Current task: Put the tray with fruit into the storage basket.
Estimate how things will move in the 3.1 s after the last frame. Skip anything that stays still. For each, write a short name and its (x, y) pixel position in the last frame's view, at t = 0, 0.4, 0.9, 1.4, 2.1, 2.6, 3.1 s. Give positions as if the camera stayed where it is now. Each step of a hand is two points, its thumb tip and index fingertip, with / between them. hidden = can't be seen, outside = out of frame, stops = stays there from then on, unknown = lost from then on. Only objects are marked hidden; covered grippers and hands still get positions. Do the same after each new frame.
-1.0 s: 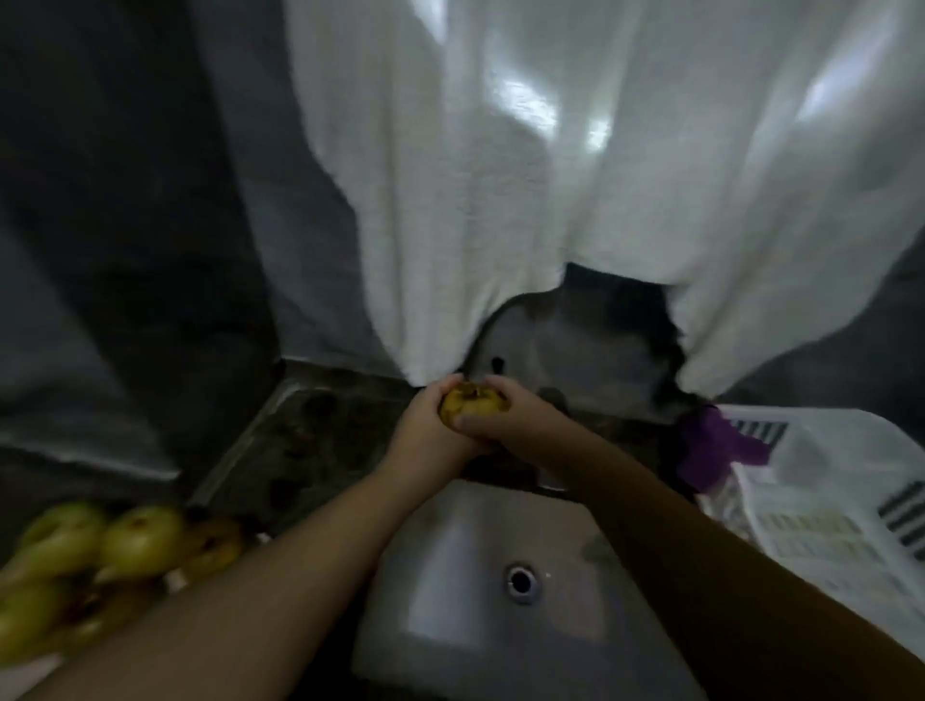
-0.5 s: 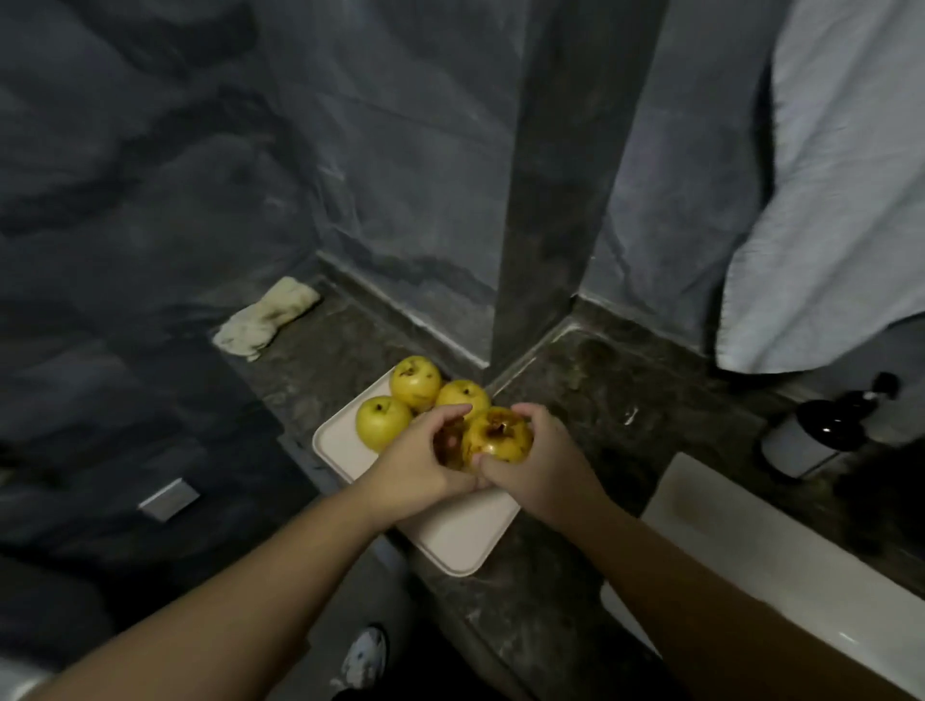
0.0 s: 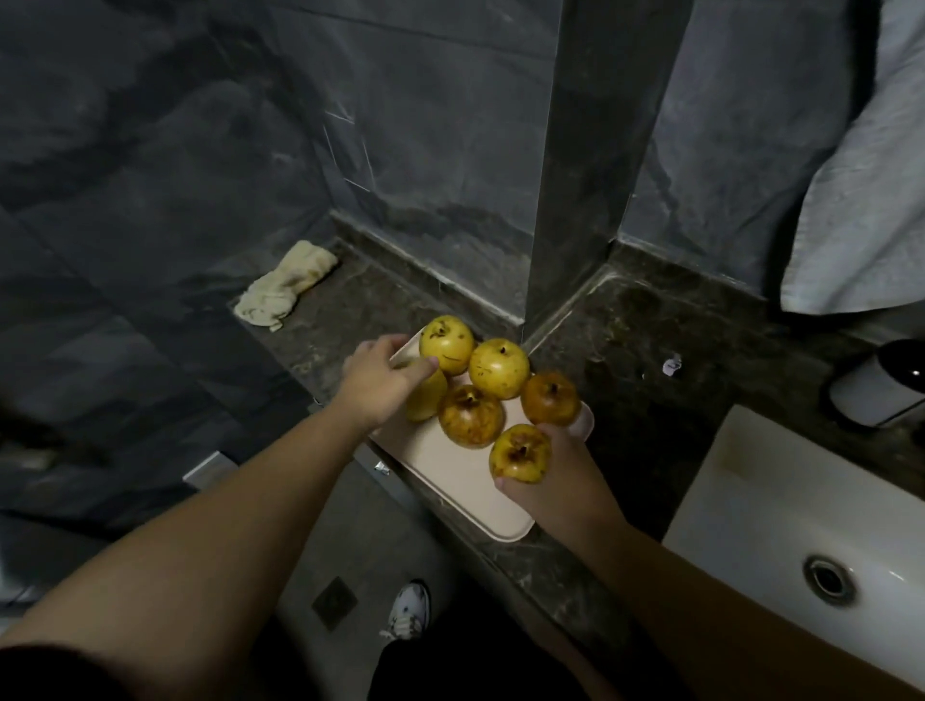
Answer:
mottled yellow pomegranate: (520, 454) (524, 460) (539, 460) (628, 483) outside outside outside
pale pink fruit tray: (470, 441) (469, 433) (472, 437) (553, 453) outside outside outside
left hand: (435, 360)/(408, 343) (434, 331)/(404, 355) (435, 316)/(421, 354) (518, 334)/(474, 370) outside outside outside
right hand: (496, 480)/(532, 426) (556, 430)/(592, 454) (562, 393)/(573, 430) (655, 419)/(670, 454) outside unknown

